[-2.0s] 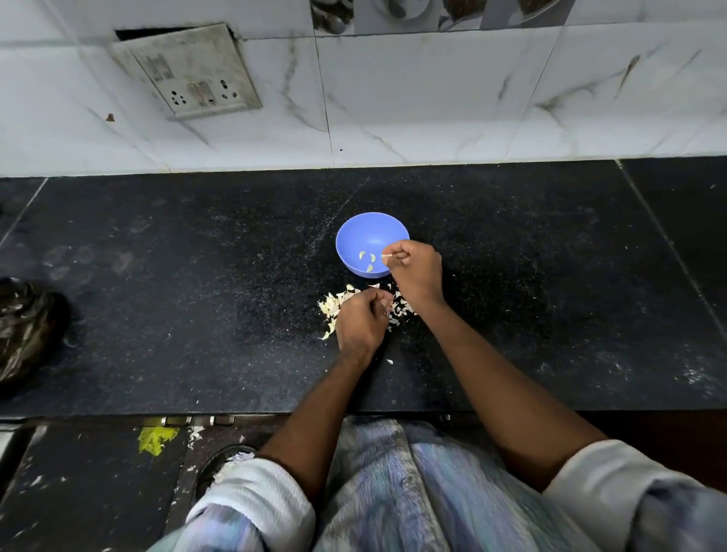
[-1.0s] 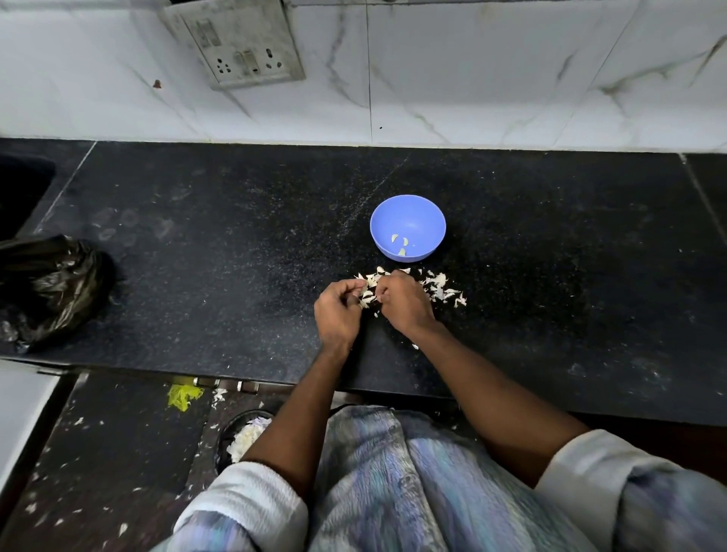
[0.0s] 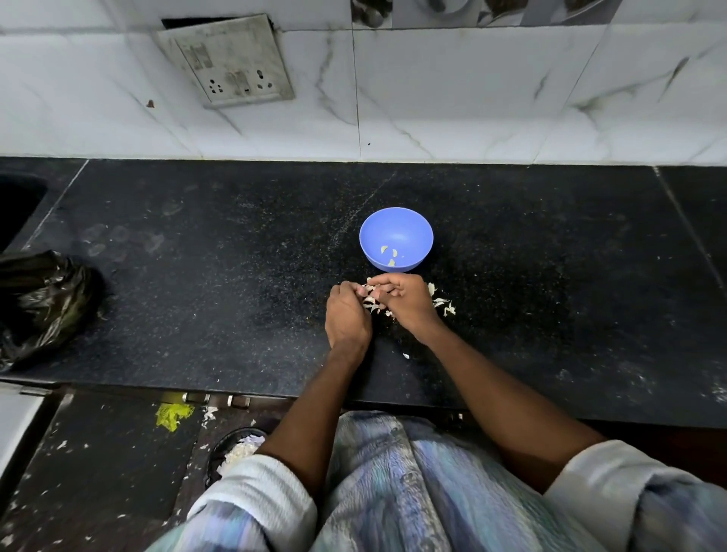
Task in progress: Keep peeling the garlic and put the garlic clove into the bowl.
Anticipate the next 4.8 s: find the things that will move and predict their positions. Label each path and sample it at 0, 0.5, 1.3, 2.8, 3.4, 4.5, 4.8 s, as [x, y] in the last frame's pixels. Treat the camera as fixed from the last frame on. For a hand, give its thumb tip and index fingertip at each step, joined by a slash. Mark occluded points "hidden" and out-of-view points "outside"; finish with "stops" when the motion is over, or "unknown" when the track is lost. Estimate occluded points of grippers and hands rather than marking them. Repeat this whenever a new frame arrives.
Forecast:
small garlic clove: hidden [384, 312] [395, 294] [410, 292] stops
left hand: [355, 297]/[357, 294] [350, 300]/[358, 295] [396, 301]/[392, 293] [405, 294]/[406, 292] [402, 296]/[406, 305] [402, 294]/[407, 292] [404, 295]/[409, 294]
right hand: [377, 296]/[371, 286] [387, 319]/[387, 315] [401, 301]/[398, 291] [412, 301]/[409, 290] [410, 295]/[410, 293] [414, 298]/[413, 294] [414, 291]/[414, 289]

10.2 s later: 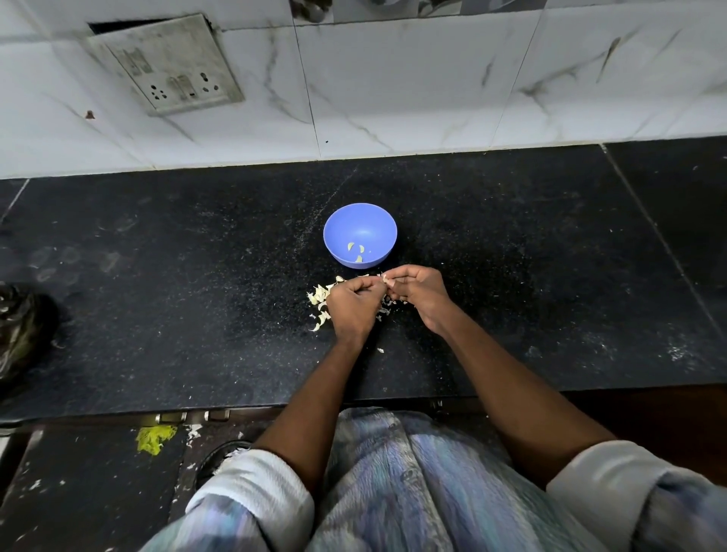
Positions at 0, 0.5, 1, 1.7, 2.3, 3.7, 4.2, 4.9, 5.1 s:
left hand: [381, 285]/[384, 283] [382, 282]/[383, 283] [379, 285]/[378, 280] [360, 303]/[374, 292] [366, 296]/[374, 292] [376, 291]/[378, 283] [375, 288]/[380, 293] stops
right hand: [388, 286]/[385, 282] [388, 283]/[384, 278] [389, 292]/[384, 287] [387, 298]/[380, 299] [387, 298]/[385, 297] [384, 288]/[386, 289] [381, 288]/[382, 285] [383, 286]/[379, 278] [382, 284]/[378, 279]

